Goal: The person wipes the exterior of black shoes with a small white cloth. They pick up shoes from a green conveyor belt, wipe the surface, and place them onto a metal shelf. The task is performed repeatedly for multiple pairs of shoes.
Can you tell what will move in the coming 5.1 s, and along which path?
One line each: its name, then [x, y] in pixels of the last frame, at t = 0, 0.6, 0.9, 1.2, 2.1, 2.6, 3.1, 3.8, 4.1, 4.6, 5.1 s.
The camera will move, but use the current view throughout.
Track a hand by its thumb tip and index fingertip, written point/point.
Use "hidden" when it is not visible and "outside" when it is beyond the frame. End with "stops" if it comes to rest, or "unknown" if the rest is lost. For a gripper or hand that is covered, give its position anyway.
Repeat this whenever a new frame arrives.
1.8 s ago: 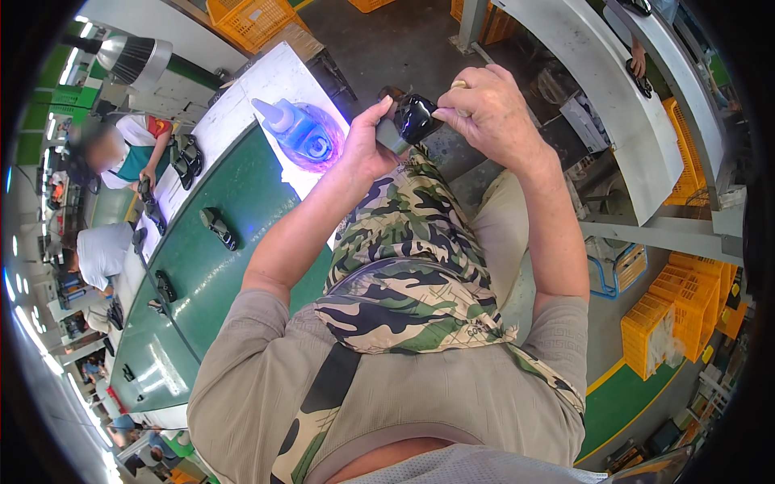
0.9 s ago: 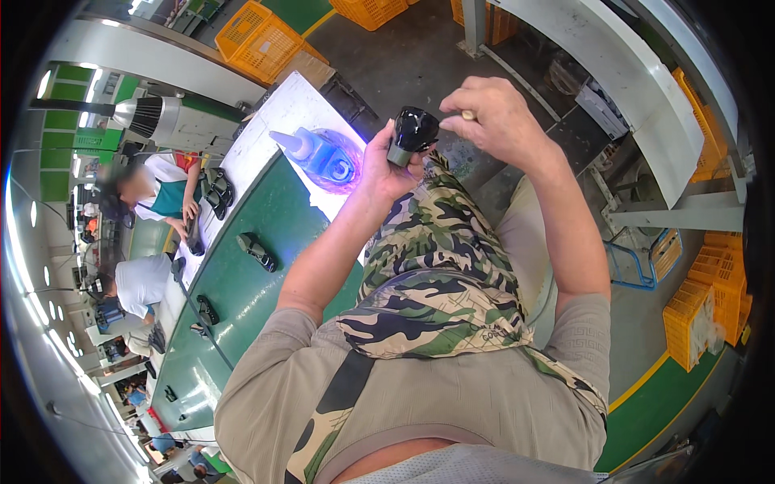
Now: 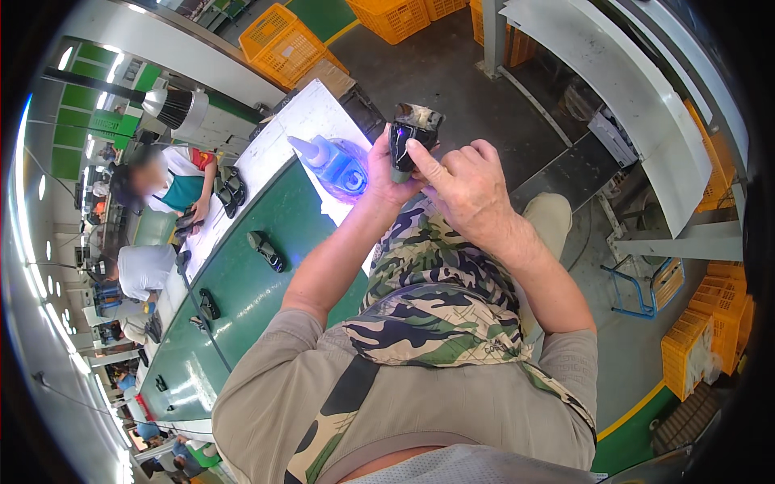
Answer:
black patent shoe on green last: [413, 137] [412, 138] [409, 138] [413, 139] [413, 138] [419, 135] outside hidden hidden hidden hidden
small white cloth on a stick: [444, 164] [424, 184] [430, 182] [431, 185] [436, 180] [458, 183] [502, 171] [484, 170] [502, 167] [525, 171] [524, 156]
left hand: [384, 122]/[417, 121] [384, 125]/[414, 122] [385, 124]/[410, 125] [386, 124]/[412, 123] [385, 122]/[413, 121] [390, 124]/[416, 122] outside unknown
right hand: [439, 179]/[414, 146] [441, 182]/[414, 141] [440, 186]/[422, 133] [442, 189]/[420, 139] [442, 185]/[436, 125] [455, 188]/[467, 127] [513, 162]/[513, 171] [502, 168]/[505, 169] [508, 170]/[512, 171] [533, 167]/[529, 170] [532, 150]/[531, 153]

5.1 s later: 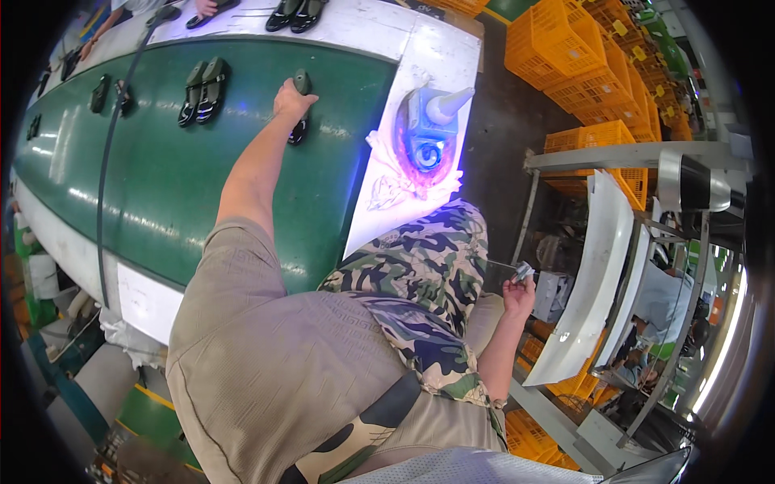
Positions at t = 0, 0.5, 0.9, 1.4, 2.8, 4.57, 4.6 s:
black patent shoe on green last: [299, 109] [307, 138] [308, 146] [482, 199] [563, 286] [543, 291] [543, 290]
small white cloth on a stick: [522, 272] [517, 244] [515, 232] [520, 245] [550, 236] [513, 249] [513, 248]
left hand: [313, 99]/[289, 86] [305, 160]/[318, 141] [310, 149]/[296, 143] [416, 175]/[420, 144] [481, 221]/[508, 202] [488, 215]/[487, 221] [488, 215]/[487, 220]
right hand: [531, 276]/[527, 275] [525, 246]/[522, 245] [522, 235]/[520, 237] [525, 243]/[525, 247] [551, 244]/[558, 245] [512, 258]/[524, 259] [512, 258]/[524, 259]

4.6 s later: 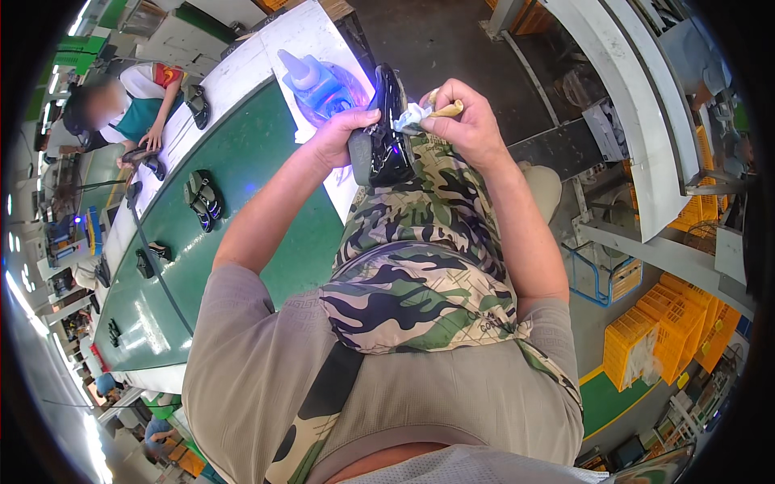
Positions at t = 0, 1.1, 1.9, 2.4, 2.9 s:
black patent shoe on green last: [383, 136] [309, 135] [328, 129] [362, 117] [387, 108]
small white cloth on a stick: [414, 116] [325, 85] [350, 109] [399, 109] [434, 96]
left hand: [376, 112]/[396, 114] [291, 130]/[328, 104] [312, 106]/[338, 100] [347, 88]/[371, 84] [374, 99]/[401, 94]
right hand: [424, 125]/[439, 115] [337, 88]/[353, 76] [362, 109]/[377, 97] [420, 113]/[438, 106] [452, 104]/[468, 100]

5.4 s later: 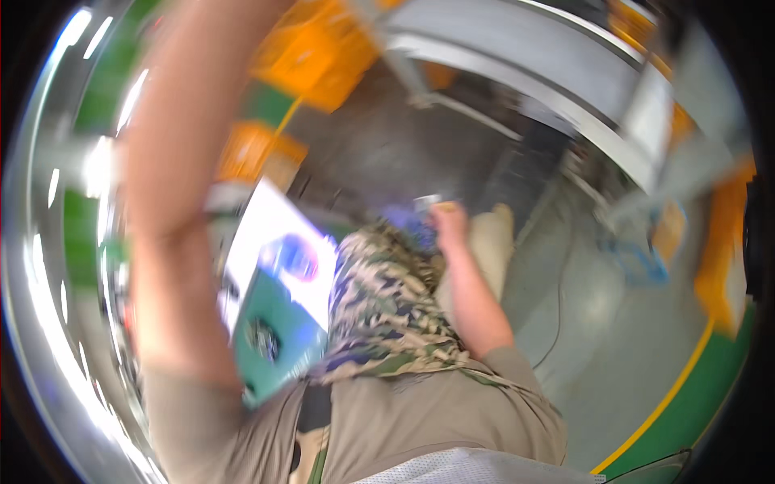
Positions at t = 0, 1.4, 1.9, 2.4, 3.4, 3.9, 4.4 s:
black patent shoe on green last: [268, 340] [256, 314] [275, 311] [294, 328] [264, 319] [238, 315] [216, 315]
small white cloth on a stick: [427, 204] [384, 190] [339, 223] [323, 242] [332, 240] [347, 236] [278, 246]
left hand: outside [284, 303]/[271, 311] [296, 309]/[290, 304] [332, 325]/[311, 319] [291, 315]/[298, 304] [284, 304]/[277, 294] [266, 297]/[248, 293]
right hand: [444, 202]/[448, 203] [386, 185]/[388, 186] [338, 218]/[340, 215] [326, 241]/[324, 239] [332, 235]/[337, 232] [344, 231]/[350, 225] [280, 241]/[283, 236]

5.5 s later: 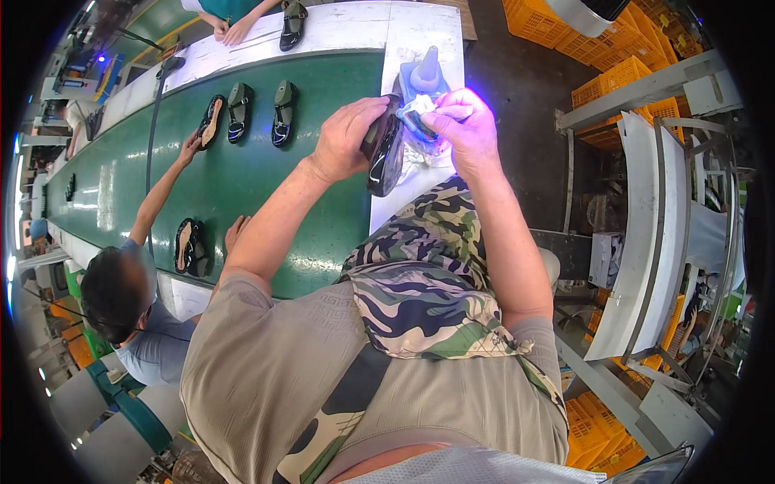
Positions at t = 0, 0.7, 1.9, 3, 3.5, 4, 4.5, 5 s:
black patent shoe on green last: [385, 145] [395, 136] [382, 155] [383, 162] [393, 171] [393, 167] [400, 158] [569, 138]
small white cloth on a stick: [418, 114] [432, 94] [419, 118] [410, 152] [430, 167] [446, 170] [466, 167] [544, 197]
left hand: [380, 135]/[384, 107] [379, 164]/[384, 133] [375, 159]/[396, 146] [380, 138]/[401, 147] [388, 145]/[409, 159] [387, 144]/[417, 157] [396, 142]/[413, 158] [566, 119]/[573, 119]
right hand: [424, 117]/[439, 107] [438, 100]/[449, 94] [426, 124]/[442, 120] [418, 159]/[433, 150] [438, 172]/[453, 166] [455, 177]/[472, 173] [467, 175]/[481, 173] [541, 201]/[545, 205]

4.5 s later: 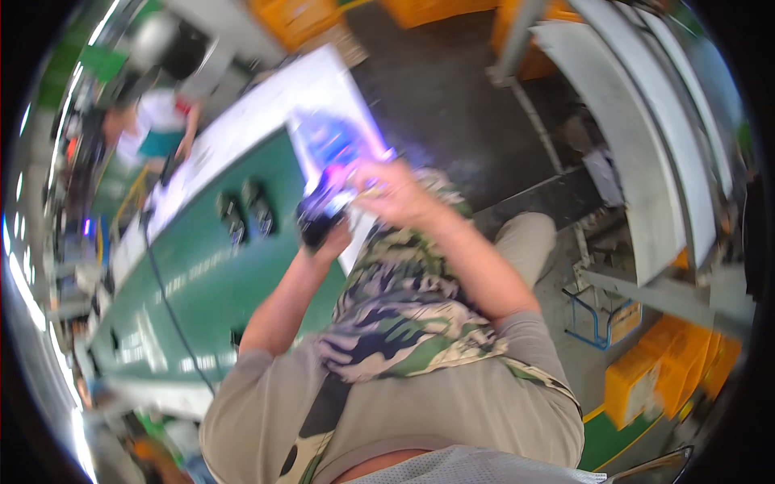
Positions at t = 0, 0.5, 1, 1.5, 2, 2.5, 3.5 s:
black patent shoe on green last: [325, 212] [431, 100] [655, 28] [675, 87] [675, 87] hidden hidden
black patent shoe on green last: [258, 208] [258, 208] [258, 208] [258, 208] [258, 208] [268, 199] [288, 253]
small white cloth on a stick: [349, 196] [483, 162] [488, 174] [499, 176] [503, 178] [409, 151] [357, 165]
left hand: [313, 201]/[332, 206] [410, 86]/[432, 77] [659, 41]/[649, 12] [640, 144]/[645, 110] [286, 230]/[272, 226] [278, 189]/[263, 190] [301, 254]/[293, 261]
right hand: [357, 202]/[364, 193] [482, 168]/[490, 169] [489, 176]/[495, 179] [499, 179]/[504, 179] [509, 175]/[506, 178] [415, 153]/[423, 151] [363, 161]/[364, 158]

